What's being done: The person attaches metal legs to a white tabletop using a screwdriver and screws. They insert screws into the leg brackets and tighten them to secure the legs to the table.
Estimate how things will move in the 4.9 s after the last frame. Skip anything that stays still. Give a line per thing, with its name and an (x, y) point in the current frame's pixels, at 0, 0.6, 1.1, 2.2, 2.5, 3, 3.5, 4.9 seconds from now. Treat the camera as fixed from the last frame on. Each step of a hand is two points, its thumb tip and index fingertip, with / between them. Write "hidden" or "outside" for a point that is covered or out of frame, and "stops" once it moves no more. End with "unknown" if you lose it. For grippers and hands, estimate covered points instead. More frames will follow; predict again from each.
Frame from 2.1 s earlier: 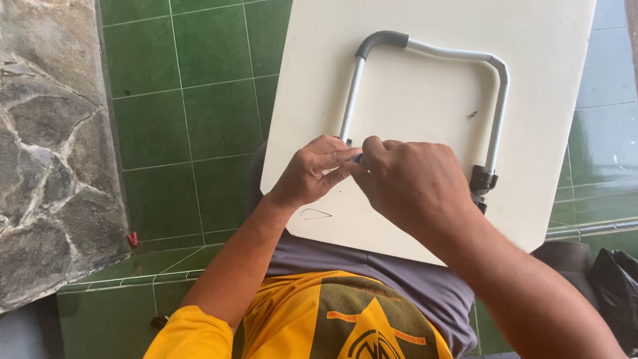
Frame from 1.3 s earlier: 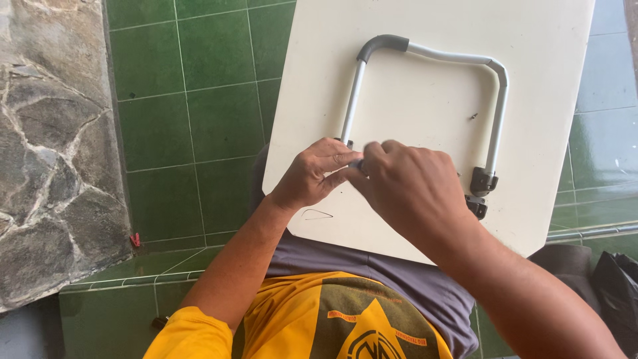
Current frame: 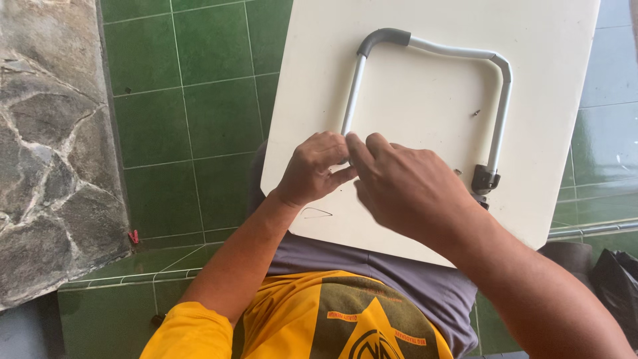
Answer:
blue-handled screwdriver: (357, 159) (355, 159) (358, 158) (349, 151) (346, 149) hidden hidden hidden
left hand: (367, 170)/(358, 153) (343, 173)/(349, 138) (338, 163)/(351, 140) (330, 94)/(316, 55) (334, 93)/(320, 54) (335, 92)/(321, 56) (336, 90)/(326, 56) (337, 72)/(324, 36)
right hand: (366, 178)/(363, 142) (367, 154)/(383, 155) (355, 171)/(389, 173) (361, 155)/(338, 159) (348, 158)/(336, 131) (361, 131)/(344, 124) (364, 130)/(348, 131) (342, 131)/(324, 138)

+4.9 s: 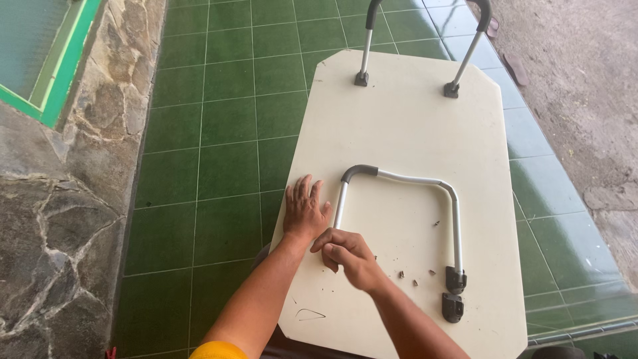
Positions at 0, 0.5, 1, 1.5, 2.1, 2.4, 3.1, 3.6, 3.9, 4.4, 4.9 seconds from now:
blue-handled screwdriver: hidden hidden hidden hidden (328, 244) (331, 245) (338, 248) (344, 249) (356, 261) (476, 321) (474, 340)
left hand: (327, 203)/(318, 180) (328, 204)/(321, 181) (327, 204)/(319, 180) (327, 205)/(319, 182) (328, 203)/(320, 180) (327, 203)/(319, 180) (326, 205)/(318, 182) (325, 208)/(318, 184) (325, 207)/(318, 183) (375, 279)/(380, 257) (378, 272)/(375, 265)
right hand: (330, 248)/(317, 253) (335, 248)/(318, 251) (329, 257)/(322, 270) (330, 257)/(312, 256) (326, 251)/(311, 251) (336, 238)/(321, 237) (325, 245)/(317, 249) (325, 235)/(317, 243) (332, 254)/(327, 256) (507, 322)/(502, 319) (511, 343)/(506, 337)

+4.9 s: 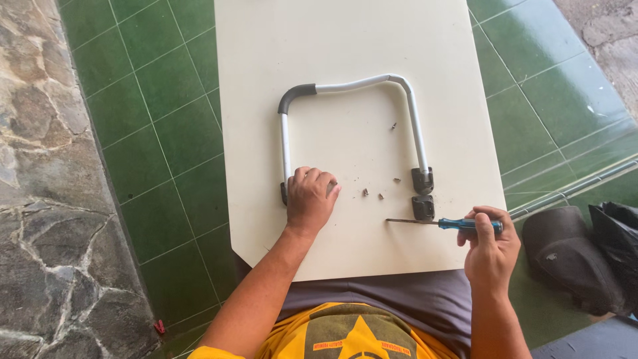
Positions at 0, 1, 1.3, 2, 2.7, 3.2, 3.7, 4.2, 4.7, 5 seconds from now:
blue-handled screwdriver: (446, 223) (401, 236) (398, 238) (399, 243) (401, 247) (449, 203) (433, 161) (464, 146) stops
small metal screw: hidden (327, 233) (327, 236) (329, 240) (333, 238) (397, 198) hidden hidden hidden hidden
left hand: (339, 189)/(334, 183) (327, 239)/(324, 234) (329, 243)/(328, 238) (330, 246)/(330, 240) (334, 243)/(333, 238) (392, 200)/(393, 195) (411, 181)/(410, 174) (418, 171)/(420, 166) (416, 174)/(417, 169) (416, 174)/(418, 171)
right hand: (481, 216)/(476, 211) (447, 238)/(435, 225) (445, 239)/(431, 227) (443, 243)/(432, 229) (441, 253)/(428, 242) (468, 203)/(480, 184) (420, 170)/(427, 147) (454, 151)/(468, 132) (460, 155)/(473, 137) (458, 157)/(471, 142)

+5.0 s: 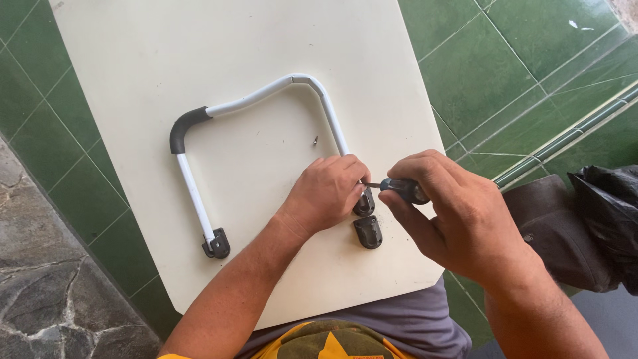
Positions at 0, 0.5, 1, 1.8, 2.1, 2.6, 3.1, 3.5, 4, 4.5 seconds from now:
blue-handled screwdriver: (392, 186) (395, 186) (397, 189) (393, 201) (397, 196) (380, 189) (378, 186) (384, 197) (385, 199) (360, 196)
small metal screw: hidden hidden (369, 186) (366, 196) (362, 196) (363, 188) (361, 188) (355, 198) (352, 201) (347, 197)
left hand: (361, 187)/(363, 183) (363, 184)/(363, 187) (337, 149)/(342, 123) (199, 141)/(181, 121) (197, 140)/(182, 122) stops
right hand: (385, 196)/(397, 178) (387, 194)/(402, 176) (390, 199)/(403, 181) (386, 213)/(398, 196) (392, 200)/(408, 185) (390, 199)/(419, 198) (390, 200)/(412, 180) (389, 209)/(424, 211) (386, 209)/(422, 211) (369, 201)/(380, 185)

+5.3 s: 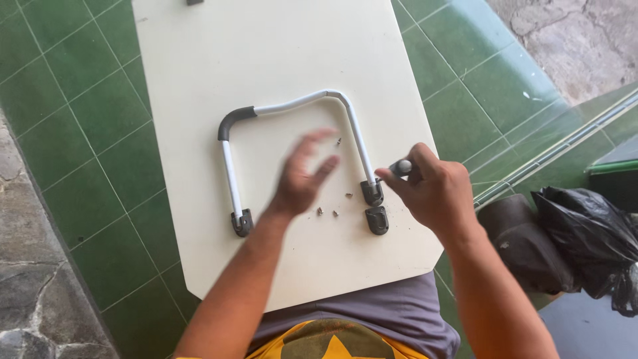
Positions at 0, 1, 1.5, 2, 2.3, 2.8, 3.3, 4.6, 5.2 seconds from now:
blue-handled screwdriver: (396, 171) (406, 170) (408, 174) (410, 173) (407, 176) (406, 173) (402, 175) (408, 173) (408, 176)
left hand: (335, 162)/(328, 135) (390, 181)/(388, 178) (397, 181)/(398, 174) stops
right hand: (380, 173)/(414, 173) (398, 168)/(427, 179) (406, 165)/(439, 173) (408, 166)/(439, 173) (411, 181)/(417, 157) (404, 180)/(412, 152) (403, 167)/(434, 171) (412, 160)/(441, 170) (408, 170)/(441, 181)

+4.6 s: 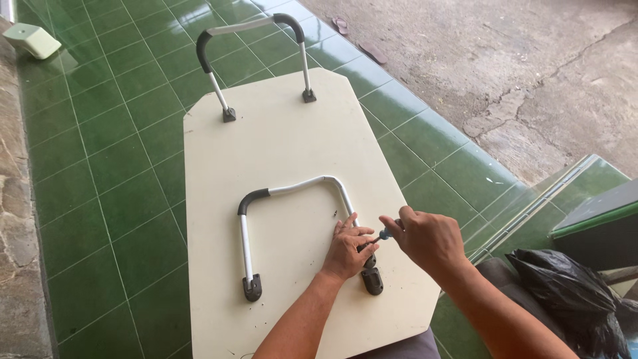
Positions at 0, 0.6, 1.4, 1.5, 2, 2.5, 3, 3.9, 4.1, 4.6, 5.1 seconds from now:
left hand: (377, 246)/(375, 244) (378, 245)/(376, 243) (377, 249)/(375, 246) (378, 250)/(375, 246) (380, 254)/(375, 246) (383, 253)/(376, 241) (385, 248)/(382, 232) (327, 218)/(311, 195) (281, 218)/(259, 196) (247, 219)/(235, 206) (249, 218)/(239, 205)
right hand: (385, 223)/(408, 230) (383, 231)/(410, 239) (384, 239)/(394, 228) (385, 242)/(390, 227) (385, 232)/(402, 229) (379, 230)/(398, 232) (383, 237)/(391, 229) (380, 241)/(383, 230) (384, 238)/(373, 231) (373, 234)/(360, 237) (388, 224)/(379, 235)

